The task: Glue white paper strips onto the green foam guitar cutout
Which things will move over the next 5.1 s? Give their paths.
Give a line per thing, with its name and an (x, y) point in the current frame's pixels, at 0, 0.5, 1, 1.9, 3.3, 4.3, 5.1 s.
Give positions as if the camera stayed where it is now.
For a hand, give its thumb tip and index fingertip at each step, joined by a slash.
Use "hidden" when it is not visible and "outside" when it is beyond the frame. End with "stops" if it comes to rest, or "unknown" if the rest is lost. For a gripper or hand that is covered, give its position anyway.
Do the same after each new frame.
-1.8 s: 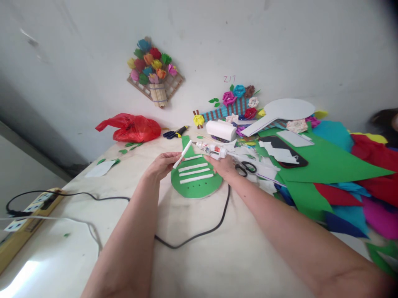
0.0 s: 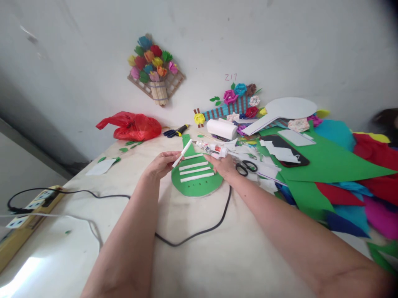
white hot glue gun: (213, 150) (209, 154) hidden hidden (206, 155) (203, 158) (203, 158)
right hand: (206, 155)/(207, 153) (201, 161)/(203, 160) unknown

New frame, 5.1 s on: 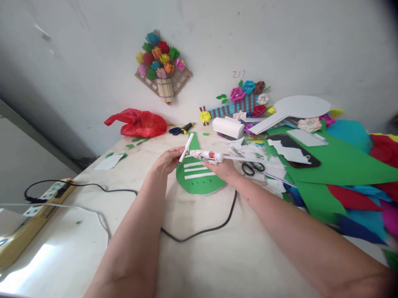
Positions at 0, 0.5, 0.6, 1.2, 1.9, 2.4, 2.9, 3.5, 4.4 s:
white hot glue gun: (209, 156) (206, 158) (205, 159) (205, 159) (226, 145) stops
white paper strip: (187, 147) (185, 147) (185, 147) (185, 147) (188, 146) (196, 151) (198, 155) stops
left hand: (185, 152)/(187, 149) (184, 151)/(186, 147) (184, 150)/(186, 147) (184, 150)/(186, 147) (186, 151)/(186, 149) (192, 154)/(191, 154) (193, 157)/(194, 156) (195, 157)/(195, 157) (193, 153)/(192, 153)
right hand: (201, 163)/(206, 160) (199, 166)/(202, 163) (199, 167)/(202, 164) (199, 167)/(202, 164) (215, 148)/(217, 146) (219, 146)/(221, 146) (218, 146)/(220, 149) stops

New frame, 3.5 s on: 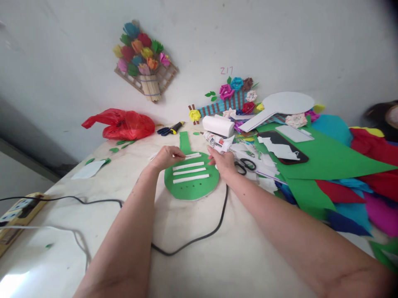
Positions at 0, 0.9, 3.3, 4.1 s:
white hot glue gun: (219, 143) (218, 143) (205, 145) (204, 145)
left hand: (185, 159)/(185, 159) (183, 155)/(182, 154) (175, 164)/(169, 164) (175, 163)/(169, 164)
right hand: (209, 147)/(210, 150) (209, 147)/(211, 151) (202, 151)/(203, 147) (200, 152)/(202, 149)

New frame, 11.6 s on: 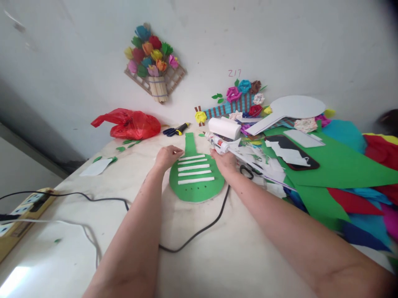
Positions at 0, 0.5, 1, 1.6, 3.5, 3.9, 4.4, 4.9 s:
white hot glue gun: (218, 144) (221, 144) (220, 143) (220, 143) (219, 140) (214, 142) (209, 141) (218, 139)
green foam guitar cutout: (196, 175) (199, 176) (198, 176) (198, 176) (198, 176) (198, 182) (194, 185) (194, 171)
left hand: (183, 152)/(182, 152) (177, 154)/(177, 154) (164, 162)/(159, 154) (164, 160)/(165, 155) (183, 152)/(182, 151) (177, 159)/(175, 156) (163, 175)/(177, 163) (166, 176)/(172, 164)
right hand: (211, 150)/(213, 149) (211, 150)/(213, 149) (211, 150)/(213, 149) (212, 150)/(213, 150) (212, 150)/(214, 150) (206, 152)/(207, 152) (200, 151)/(204, 152) (209, 148)/(211, 149)

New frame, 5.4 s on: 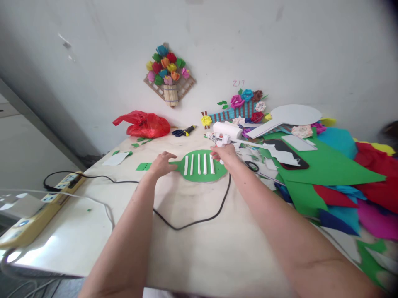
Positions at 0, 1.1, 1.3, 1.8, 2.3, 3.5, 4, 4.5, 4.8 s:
white hot glue gun: (219, 140) (208, 146) (208, 145) (208, 145) (214, 140) (213, 140) (212, 140) (210, 144) (210, 143)
left hand: (176, 166)/(177, 159) (185, 170)/(181, 170) stops
right hand: (211, 148)/(212, 149) (203, 157)/(205, 157) (203, 157)/(205, 156) (203, 156)/(205, 155) (208, 153)/(212, 151) (207, 153)/(212, 151) (207, 152)/(210, 152) (205, 155)/(208, 156) (205, 155)/(208, 156)

